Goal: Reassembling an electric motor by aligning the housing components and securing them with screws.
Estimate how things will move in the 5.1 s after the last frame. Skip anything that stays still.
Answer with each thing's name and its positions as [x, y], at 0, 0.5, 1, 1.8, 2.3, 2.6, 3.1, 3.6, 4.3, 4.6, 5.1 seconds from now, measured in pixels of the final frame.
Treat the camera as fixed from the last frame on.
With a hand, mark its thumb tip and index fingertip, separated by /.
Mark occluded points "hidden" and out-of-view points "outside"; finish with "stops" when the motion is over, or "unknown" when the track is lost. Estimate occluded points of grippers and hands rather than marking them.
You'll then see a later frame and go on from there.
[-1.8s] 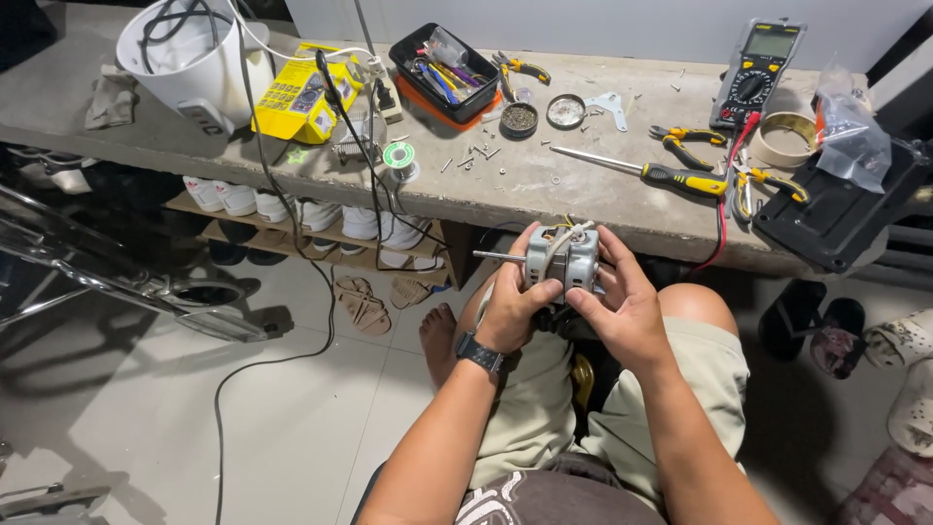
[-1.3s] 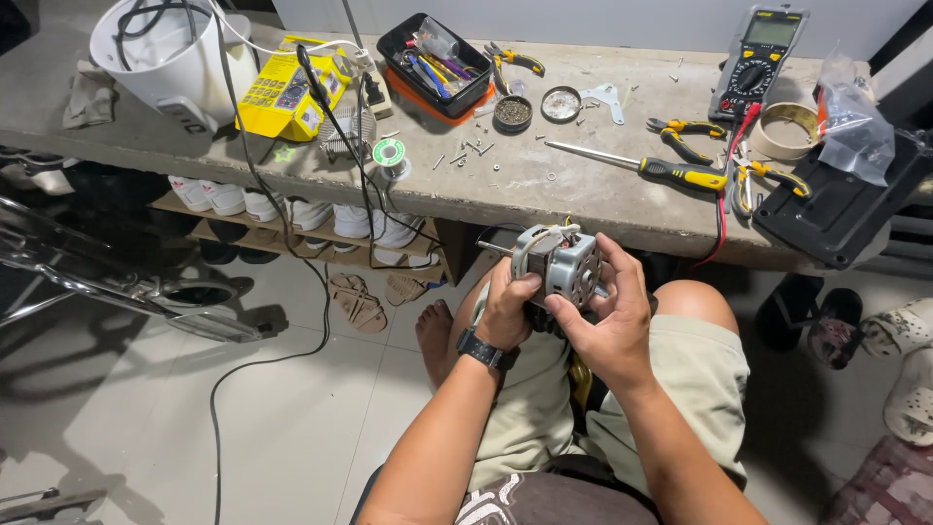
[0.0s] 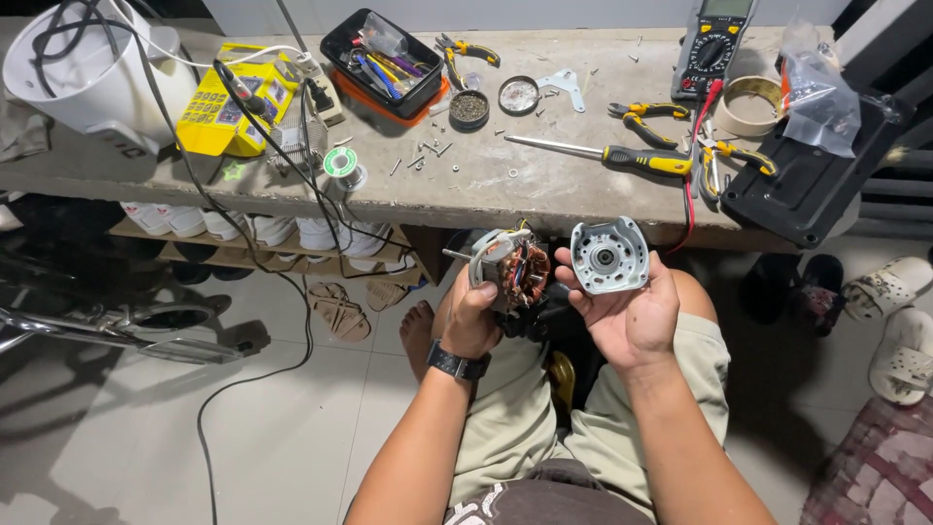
silver perforated motor end cap: [608, 255] [592, 261] [593, 263] [602, 267] [600, 270] [599, 271] [595, 273] [591, 271] [600, 213] [581, 200] [569, 191]
left hand: [494, 284]/[514, 242] [485, 288]/[504, 243] [477, 290]/[497, 245] [477, 289]/[493, 240] [477, 289]/[495, 240] [477, 289]/[495, 240] [477, 290]/[494, 243] [481, 290]/[501, 243] [502, 280]/[506, 245] [505, 283]/[506, 242] [505, 303]/[500, 248]
right hand: [657, 249]/[605, 236] [649, 246]/[594, 242] [654, 245]/[589, 246] [602, 269]/[605, 263] [600, 269]/[602, 266] [601, 267]/[600, 266] [600, 270]/[599, 266] [629, 254]/[602, 254] [638, 194]/[627, 178] [614, 176]/[614, 175] [600, 173]/[606, 170]

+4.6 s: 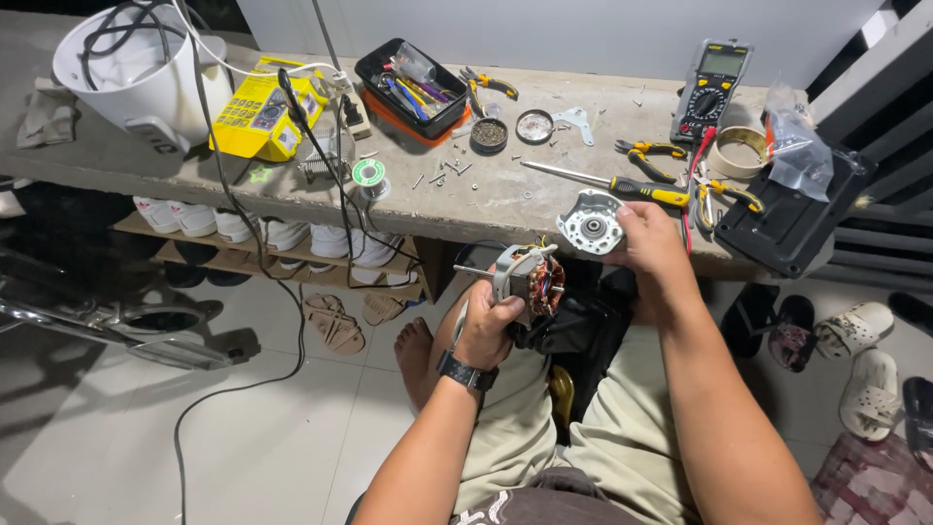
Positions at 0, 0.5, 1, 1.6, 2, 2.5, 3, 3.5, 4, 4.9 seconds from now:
silver perforated motor end cap: [593, 225] [583, 216] [579, 211] [588, 211] stops
tiny metal washer: [533, 195] [533, 195] [533, 195] [533, 195] [533, 195] [533, 195] [533, 195] hidden hidden [590, 278]
left hand: [522, 295]/[523, 258] [525, 312]/[520, 262] [524, 323]/[507, 262] [524, 328]/[499, 264] [510, 322]/[511, 266] [489, 300]/[511, 264] [501, 300]/[521, 257] [504, 305]/[530, 267] [505, 312]/[525, 267] [497, 301]/[521, 263]
right hand: [624, 205]/[622, 206] [611, 202]/[615, 200] [608, 199]/[612, 199] [631, 198]/[634, 194] [635, 227]/[642, 214] [602, 263]/[602, 260] [555, 298]/[556, 286] [555, 190]/[552, 187] [540, 193]/[543, 188] [599, 278]/[595, 262]

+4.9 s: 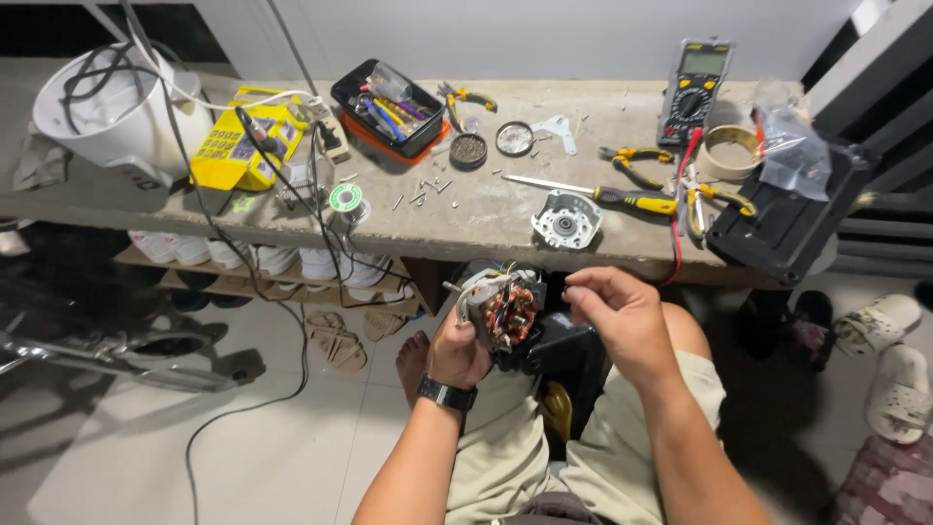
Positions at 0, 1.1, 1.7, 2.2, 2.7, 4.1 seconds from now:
tiny metal washer: [566, 293] [520, 324] hidden hidden hidden hidden
right hand: [575, 293]/[570, 276] [520, 334]/[520, 320] [519, 330]/[518, 320] [520, 328]/[524, 320] [519, 327]/[523, 319] [517, 326]/[514, 312]

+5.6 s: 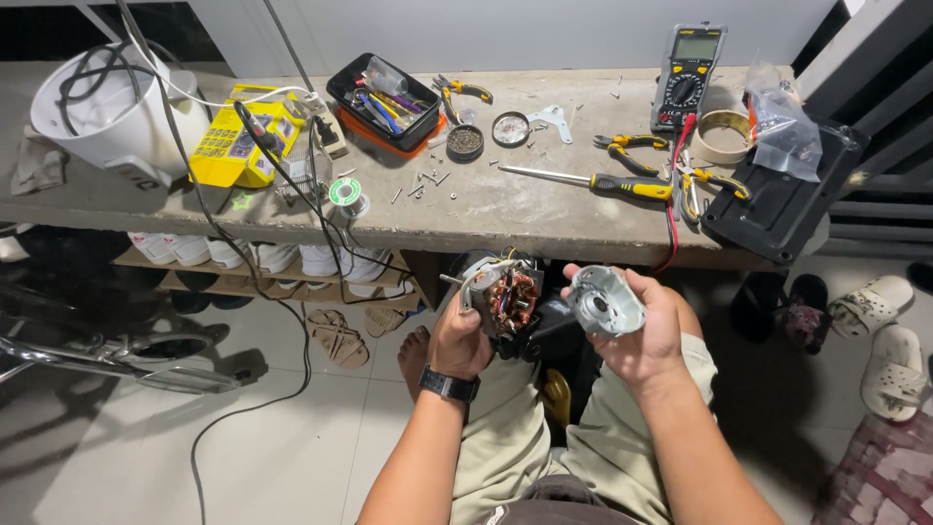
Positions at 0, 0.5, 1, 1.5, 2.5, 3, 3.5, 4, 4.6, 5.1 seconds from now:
silver perforated motor end cap: [604, 302] [587, 303] [600, 308] [581, 303] [555, 297] [548, 301] [541, 303] [529, 305] [525, 310] [523, 315]
left hand: [474, 310]/[494, 264] [474, 310]/[492, 266] [475, 311]/[495, 264] [489, 315]/[487, 263] [528, 335]/[482, 273] [528, 338]/[483, 275] [523, 337]/[481, 277] [521, 337]/[483, 281] [511, 330]/[482, 282] [479, 309]/[501, 287]
right hand: [625, 265]/[610, 270] [623, 280]/[577, 276] [646, 301]/[605, 276] [607, 321]/[598, 255] [557, 341]/[560, 260] [545, 346]/[556, 262] [532, 347]/[547, 265] [521, 350]/[540, 266] [524, 344]/[538, 277] [498, 352]/[546, 284]

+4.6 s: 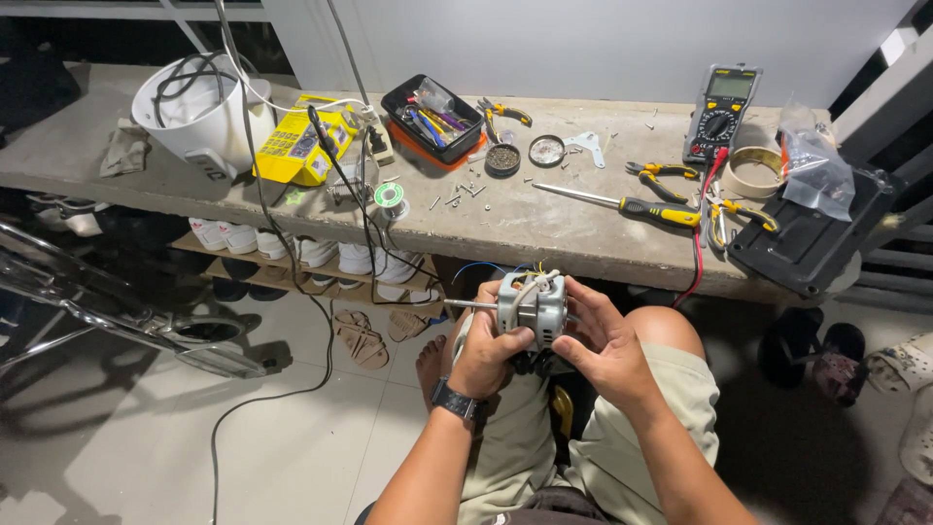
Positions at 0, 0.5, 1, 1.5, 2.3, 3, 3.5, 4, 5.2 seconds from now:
electric motor body with copper windings and shaft: [520, 306] [526, 303] [531, 297] [532, 302] [538, 320] [533, 323] [530, 324] [533, 343] [528, 339]
silver perforated motor end cap: [551, 312] [549, 316] [550, 310] [543, 327] [547, 351] [540, 354] [534, 357] [537, 377] [530, 370]
left hand: [536, 329]/[511, 283] [508, 304]/[529, 288] [498, 312]/[509, 280] [537, 342]/[516, 288] [528, 362]/[515, 293] [522, 367]/[513, 296] [518, 365]/[513, 293] [520, 389]/[520, 315] [513, 387]/[521, 308]
right hand: [546, 346]/[565, 284] [521, 351]/[573, 290] [524, 337]/[578, 285] [614, 279]/[597, 274] [529, 266]/[531, 268] [528, 270]/[528, 272] [526, 268]/[529, 274] [524, 278]/[534, 289] [569, 388]/[570, 338]

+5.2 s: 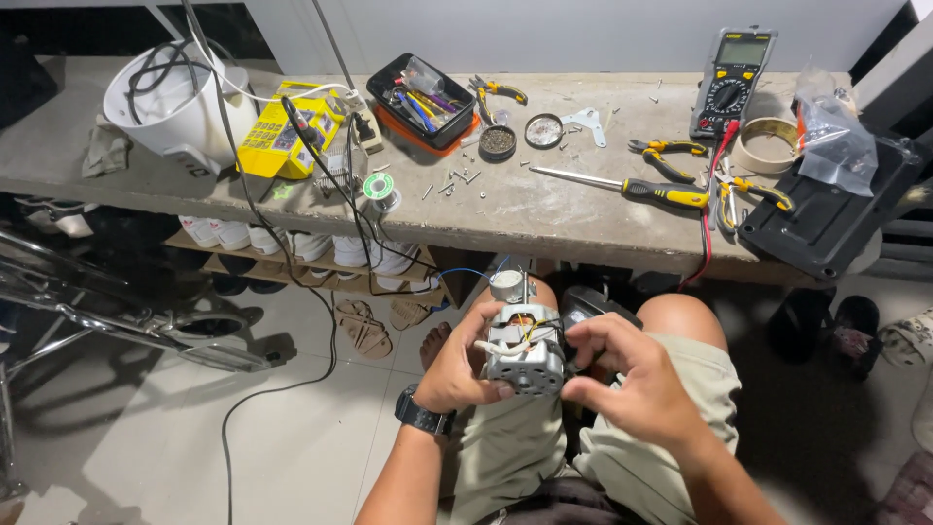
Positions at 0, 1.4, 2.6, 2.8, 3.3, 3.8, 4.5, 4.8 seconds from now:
long screwdriver with black and yellow handle: [625, 187] [625, 187] [618, 194] [606, 188] [562, 217] [519, 206] [509, 203] [522, 199]
left hand: [508, 395]/[514, 310] [527, 415]/[523, 309] [418, 332]/[488, 278] [448, 267]/[452, 257] [453, 198]/[450, 192] [435, 184]/[434, 188] [432, 183]/[432, 187] [472, 198]/[468, 202]
right hand: [566, 393]/[566, 340] [581, 295]/[566, 266] [609, 185]/[615, 190] [604, 188]/[607, 188] [570, 220]/[559, 217] [521, 213]/[515, 212] [512, 212]/[505, 210] [511, 209]/[501, 198]

